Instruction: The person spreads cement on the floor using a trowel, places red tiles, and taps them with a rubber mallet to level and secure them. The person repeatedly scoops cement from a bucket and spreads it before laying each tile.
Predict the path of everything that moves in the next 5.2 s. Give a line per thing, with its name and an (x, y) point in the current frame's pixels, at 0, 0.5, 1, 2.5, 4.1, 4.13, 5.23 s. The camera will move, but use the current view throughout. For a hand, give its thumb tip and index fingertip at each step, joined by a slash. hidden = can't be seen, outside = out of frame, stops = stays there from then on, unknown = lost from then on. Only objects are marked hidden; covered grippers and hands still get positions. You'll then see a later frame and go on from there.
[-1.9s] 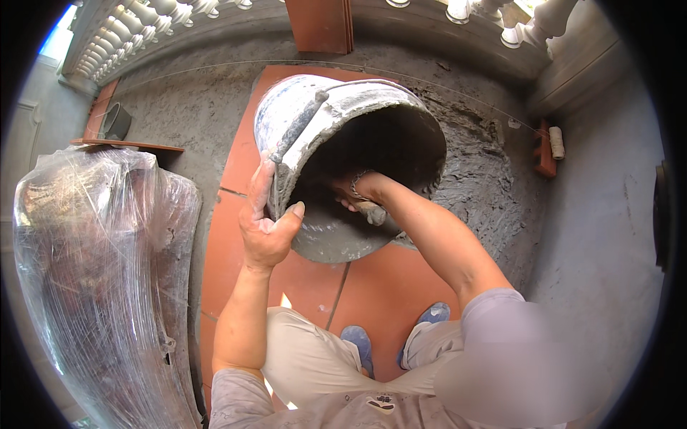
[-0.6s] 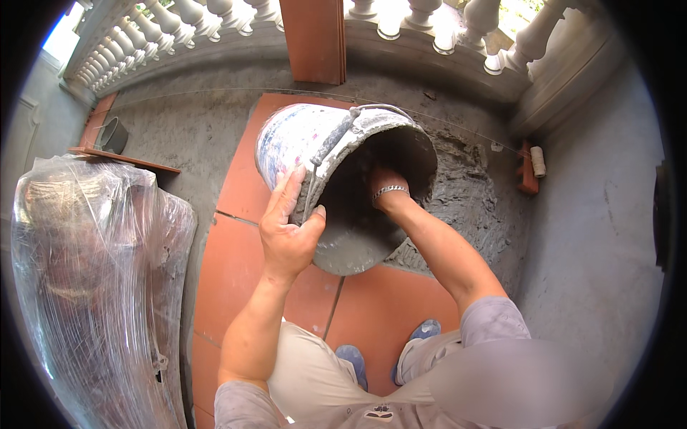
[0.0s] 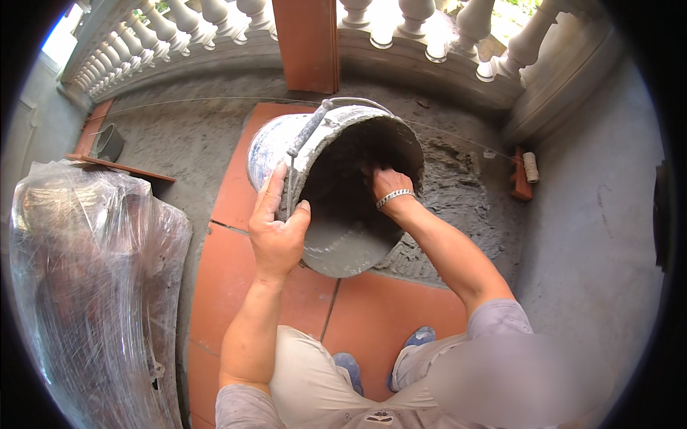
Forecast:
white and red cement bucket: (337, 187) (339, 172) (316, 169) (302, 175) (293, 175) stops
notched trowel with wooden handle: (365, 169) (394, 167) (478, 242) (466, 249) (468, 277) (473, 277) (470, 238)
left hand: (302, 207)/(284, 167) (285, 186)/(263, 149) (239, 180)/(226, 151) (223, 186)/(212, 165) (216, 188)/(205, 166) (216, 188)/(205, 166) (215, 190)/(208, 171)
right hand: (366, 180)/(369, 169) (424, 206)/(432, 191) (484, 284)/(495, 270) (460, 284)/(467, 281) (459, 308)/(465, 308) (466, 307)/(472, 308) (472, 270)/(478, 268)

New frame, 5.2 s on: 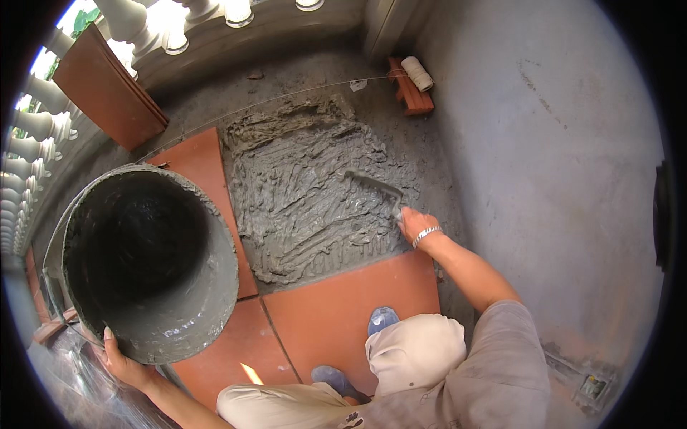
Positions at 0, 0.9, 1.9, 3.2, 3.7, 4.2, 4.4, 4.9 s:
white and red cement bucket: (150, 263) (149, 263) (143, 267) stops
notched trowel with wooden handle: (380, 189) (350, 125) (349, 124) (374, 172) (413, 188) (414, 209) (425, 206) (394, 187)
right hand: (400, 223)/(407, 216) (358, 164)/(362, 158) (353, 156)/(358, 153) (390, 210)/(397, 203) (415, 234)/(425, 227) (419, 248)/(429, 245) (412, 239)/(422, 238) (400, 226)/(411, 223)

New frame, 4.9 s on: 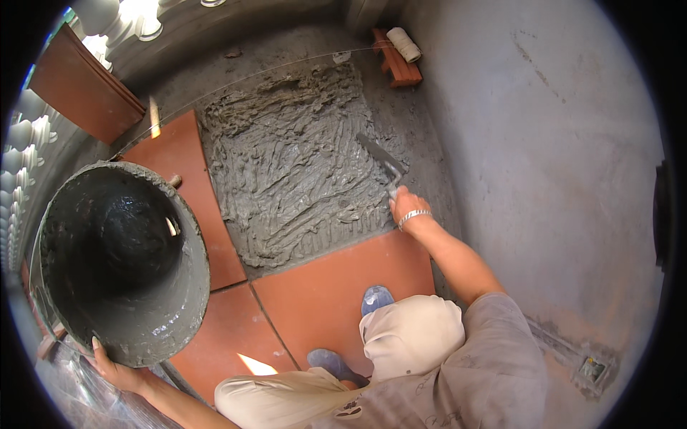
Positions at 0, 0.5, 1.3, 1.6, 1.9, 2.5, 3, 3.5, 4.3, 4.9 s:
white and red cement bucket: (123, 264) (122, 266) (108, 269) (106, 269) (104, 268) (104, 269) (104, 270) (106, 271) (110, 272) (123, 267)
notched trowel with wooden handle: (384, 161) (391, 101) (445, 191) (454, 246) (454, 275) (446, 271) (446, 266) (444, 261) (429, 219) (441, 210)
left hand: (92, 343)/(85, 328) (92, 344)/(86, 329) (87, 346)/(88, 335) (87, 345)/(87, 332) (87, 343)/(87, 333) (85, 344)/(85, 331) (86, 346)/(86, 333) (87, 347)/(86, 334) (90, 350)/(89, 336) (101, 354)/(99, 337)
right hand: (391, 201)/(403, 198) (385, 143)/(397, 140) (447, 232)/(459, 226) (457, 283)/(466, 278) (461, 306)/(469, 303) (454, 299)/(462, 297) (455, 294)/(462, 291) (450, 289)/(458, 287) (441, 252)/(446, 243) (447, 243)/(455, 234)

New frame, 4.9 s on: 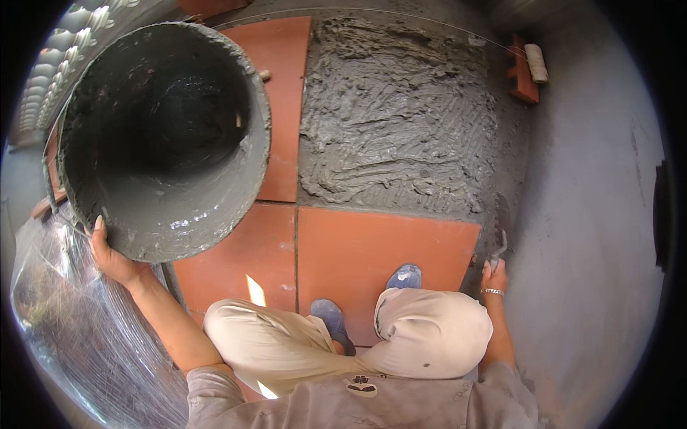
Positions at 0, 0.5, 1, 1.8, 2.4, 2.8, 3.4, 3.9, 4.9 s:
white and red cement bucket: (164, 142) (201, 150) (167, 253) (214, 355) (182, 361) stops
notched trowel with wooden handle: (501, 228) (501, 258) stops
left hand: (100, 225)/(105, 206) (142, 245)/(137, 229) (161, 339)/(162, 326) (220, 411)/(235, 398) outside outside unknown
right hand: (487, 262)/(496, 258) (498, 267)/(504, 261) (514, 203)/(519, 201) (525, 176)/(530, 172) (556, 336)/(558, 339) (644, 217)/(642, 221) (121, 80)/(160, 49) (50, 200)/(54, 182) unknown

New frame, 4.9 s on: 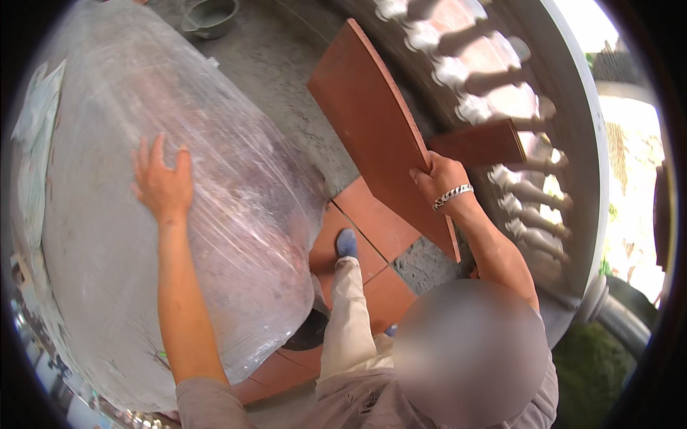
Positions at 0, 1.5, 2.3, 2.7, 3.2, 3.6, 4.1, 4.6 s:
large square red tile: (381, 134) (437, 290) (427, 252) (427, 247) (427, 247) (427, 246) (429, 252) (424, 258)
left hand: (182, 152)/(158, 136) (429, 280)/(417, 278) (412, 240)/(408, 238) (415, 235)/(410, 233) (414, 234)/(410, 233) (413, 235)/(406, 234) (419, 242)/(425, 231) (400, 250)/(419, 233)
right hand: (414, 173)/(422, 170) (468, 326)/(462, 324) (448, 290)/(442, 289) (448, 284)/(442, 283) (448, 283)/(443, 283) (446, 282)/(441, 286) (444, 284)/(452, 282) (425, 286)/(443, 274)

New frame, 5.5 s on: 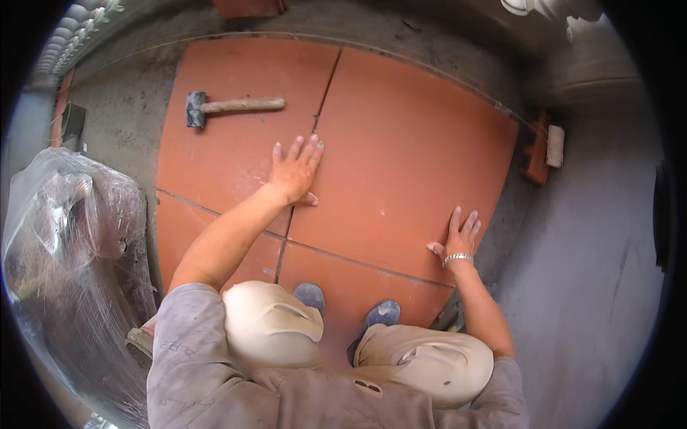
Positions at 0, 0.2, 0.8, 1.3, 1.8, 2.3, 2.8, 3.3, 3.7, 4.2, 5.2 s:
rubber mallet with wooden handle: (229, 107) (229, 107) (343, 111) (455, 103) (428, 102) (434, 108) (433, 95) (430, 102) (444, 142) (404, 172) (350, 233)
left hand: (314, 198)/(319, 143) (269, 108)/(254, 92) (362, 151)/(358, 131) (369, 184)/(382, 122) (368, 185)/(382, 125) (367, 185)/(383, 124) (367, 185)/(383, 124) (369, 181)/(383, 120) (361, 176)/(380, 123) (311, 192)/(326, 138) (314, 195)/(328, 139)
right hand: (431, 245)/(460, 204) (432, 245)/(461, 205) (376, 188)/(387, 162) (437, 141)/(443, 141) (434, 140)/(440, 146) (438, 138)/(443, 145) (433, 130)/(440, 141) (440, 139)/(448, 148) (456, 173)/(464, 182) (450, 202)/(457, 196) (396, 247)/(406, 238)

